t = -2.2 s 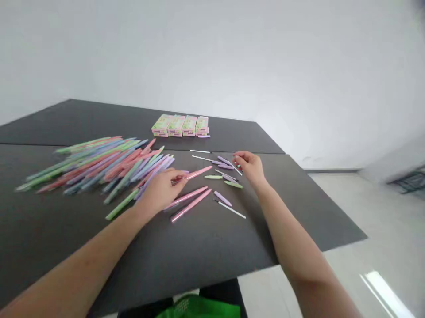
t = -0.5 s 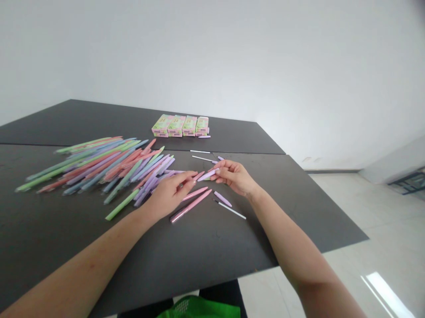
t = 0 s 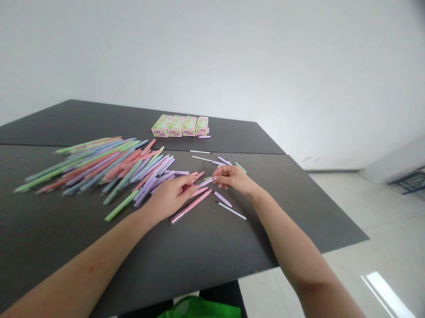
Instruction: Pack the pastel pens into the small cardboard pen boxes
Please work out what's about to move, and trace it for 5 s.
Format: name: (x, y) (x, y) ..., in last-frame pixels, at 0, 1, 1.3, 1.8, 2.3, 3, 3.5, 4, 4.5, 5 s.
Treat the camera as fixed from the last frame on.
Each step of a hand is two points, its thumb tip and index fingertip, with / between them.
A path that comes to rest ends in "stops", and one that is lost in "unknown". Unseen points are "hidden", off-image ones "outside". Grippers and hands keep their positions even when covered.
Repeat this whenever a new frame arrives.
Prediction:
purple pen tip section: (206, 183) (219, 176) stops
left hand: (195, 186)/(200, 178) (191, 187)/(195, 188) (192, 189)/(196, 189) (175, 176)/(179, 175) (172, 176)/(175, 173) (173, 180)/(169, 180) (175, 182)/(173, 179) (176, 183)/(175, 180) stops
right hand: (213, 179)/(214, 178) (227, 167)/(225, 166) (225, 169)/(224, 168) (228, 167)/(227, 170) (225, 164)/(221, 167) (232, 169)/(230, 168) (233, 170)/(230, 168) (220, 199)/(223, 196) (220, 190)/(221, 192) (214, 211)/(219, 204)

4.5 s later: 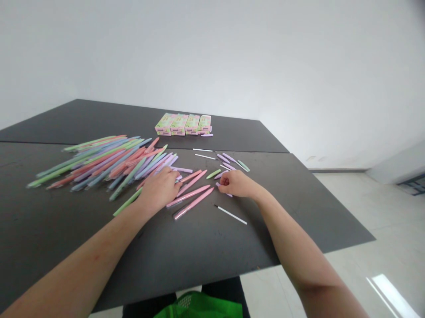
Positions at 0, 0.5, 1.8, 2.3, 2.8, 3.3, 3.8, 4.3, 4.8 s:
purple pen tip section: (224, 189) (221, 192) (218, 172) (213, 170) (214, 176) (213, 179) (210, 180) stops
purple pen barrel: hidden (175, 182) (182, 173) (187, 174) (190, 180) stops
white pen refill: (231, 215) (231, 215) (227, 189) (230, 192) stops
left hand: (180, 181)/(179, 177) (181, 181)/(179, 176) (182, 160)/(186, 161) (195, 173)/(198, 173) (198, 182)/(204, 176) (198, 184)/(205, 176) (197, 185)/(206, 178) (197, 184)/(204, 175) (195, 184)/(202, 176)
right hand: (222, 188)/(224, 190) (216, 208)/(221, 202) (217, 171)/(212, 176) (213, 173)/(207, 167) (209, 181)/(206, 177) (208, 183)/(206, 180) (206, 181)/(207, 186) (211, 178)/(209, 179) (212, 178)/(214, 182)

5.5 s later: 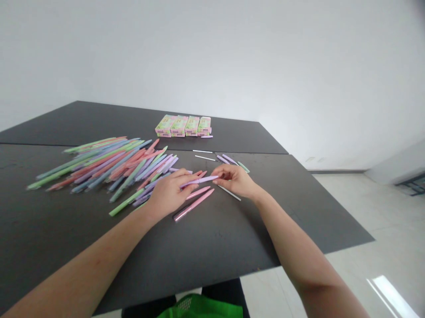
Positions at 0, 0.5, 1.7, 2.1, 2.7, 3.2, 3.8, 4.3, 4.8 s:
purple pen tip section: (210, 178) (208, 180) (206, 182) (206, 179) (202, 185) stops
purple pen tip section: (229, 166) (229, 166) (229, 166) (229, 166) (229, 166) (228, 166) (227, 166) (226, 158) (223, 164)
purple pen barrel: (191, 183) (191, 184) (194, 185) (188, 182) (182, 189) (184, 194) stops
purple pen barrel: hidden hidden (182, 171) (182, 171) (182, 171) (182, 171) (182, 171) (186, 165) (197, 172)
left hand: (196, 185)/(203, 175) (195, 185)/(203, 177) (195, 186)/(201, 181) (185, 170)/(190, 166) (173, 172)/(180, 167) (173, 171)/(178, 170) (173, 173)/(177, 171) (178, 168)/(183, 164) (189, 176)/(194, 172)
right hand: (213, 183)/(212, 177) (210, 177)/(215, 187) (207, 180)/(211, 189) (211, 177)/(212, 184) (209, 184)/(206, 185) (227, 169)/(221, 168) (232, 168)/(231, 169) (226, 162)/(225, 155) (222, 165)/(223, 163)

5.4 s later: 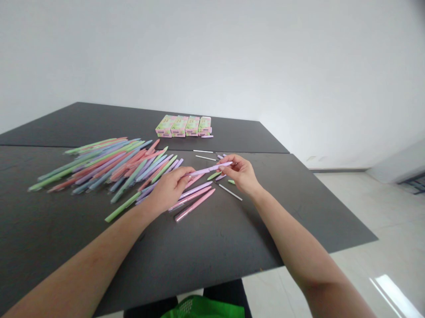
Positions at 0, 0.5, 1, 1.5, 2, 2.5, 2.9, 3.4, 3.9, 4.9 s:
purple pen tip section: (223, 165) (223, 165) (221, 168) (214, 172) stops
right hand: (221, 169)/(221, 164) (221, 168)/(220, 165) (217, 171)/(218, 168) (217, 168)/(218, 173) (220, 177)/(221, 167) (220, 168)/(222, 178) (223, 163)/(220, 177) (222, 171)/(221, 171) (221, 166)/(223, 180) (219, 172)/(219, 173)

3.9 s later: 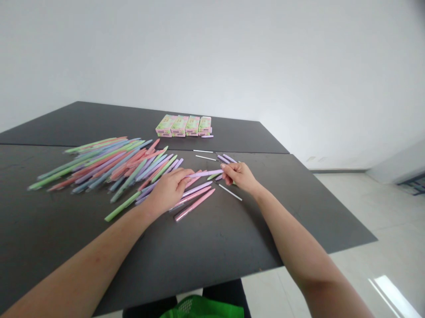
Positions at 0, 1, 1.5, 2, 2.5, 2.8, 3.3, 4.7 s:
purple pen tip section: (221, 177) (221, 177) (221, 177) (221, 177) (221, 177) (221, 177) (221, 177) (225, 162)
purple pen tip section: (217, 171) (218, 171) (214, 173) (213, 170) (207, 181) (204, 184) stops
purple pen barrel: (199, 175) (199, 175) (197, 175) (190, 170) (186, 188) stops
purple pen barrel: hidden hidden hidden (176, 179) (176, 179) (176, 179) (176, 179) (201, 170)
left hand: (188, 178)/(196, 175) (189, 178)/(196, 176) (188, 178)/(195, 175) (171, 161)/(177, 158) (167, 165)/(171, 163) (174, 171)/(176, 169) (174, 171)/(173, 168) (187, 176)/(191, 172)
right hand: (221, 166)/(223, 180) (219, 172)/(219, 173) (218, 170)/(220, 179) (218, 168)/(221, 176) (214, 176)/(218, 184) (213, 179)/(211, 183) (237, 162)/(233, 161) (226, 163)/(225, 160)

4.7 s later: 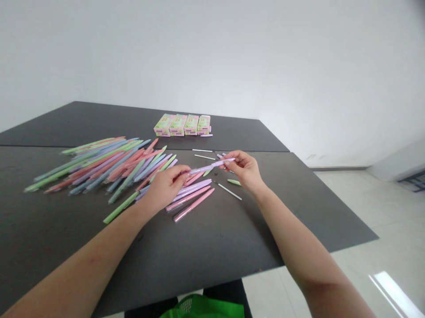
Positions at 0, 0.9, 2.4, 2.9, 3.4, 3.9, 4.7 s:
purple pen tip section: (224, 162) (223, 163) (219, 167) (219, 165) (219, 168) (219, 167) (220, 171)
right hand: (225, 162)/(225, 159) (221, 165)/(222, 162) (221, 166)/(222, 174) (221, 170)/(221, 161) (221, 164)/(224, 174) (221, 167)/(220, 165) (221, 162)/(225, 181)

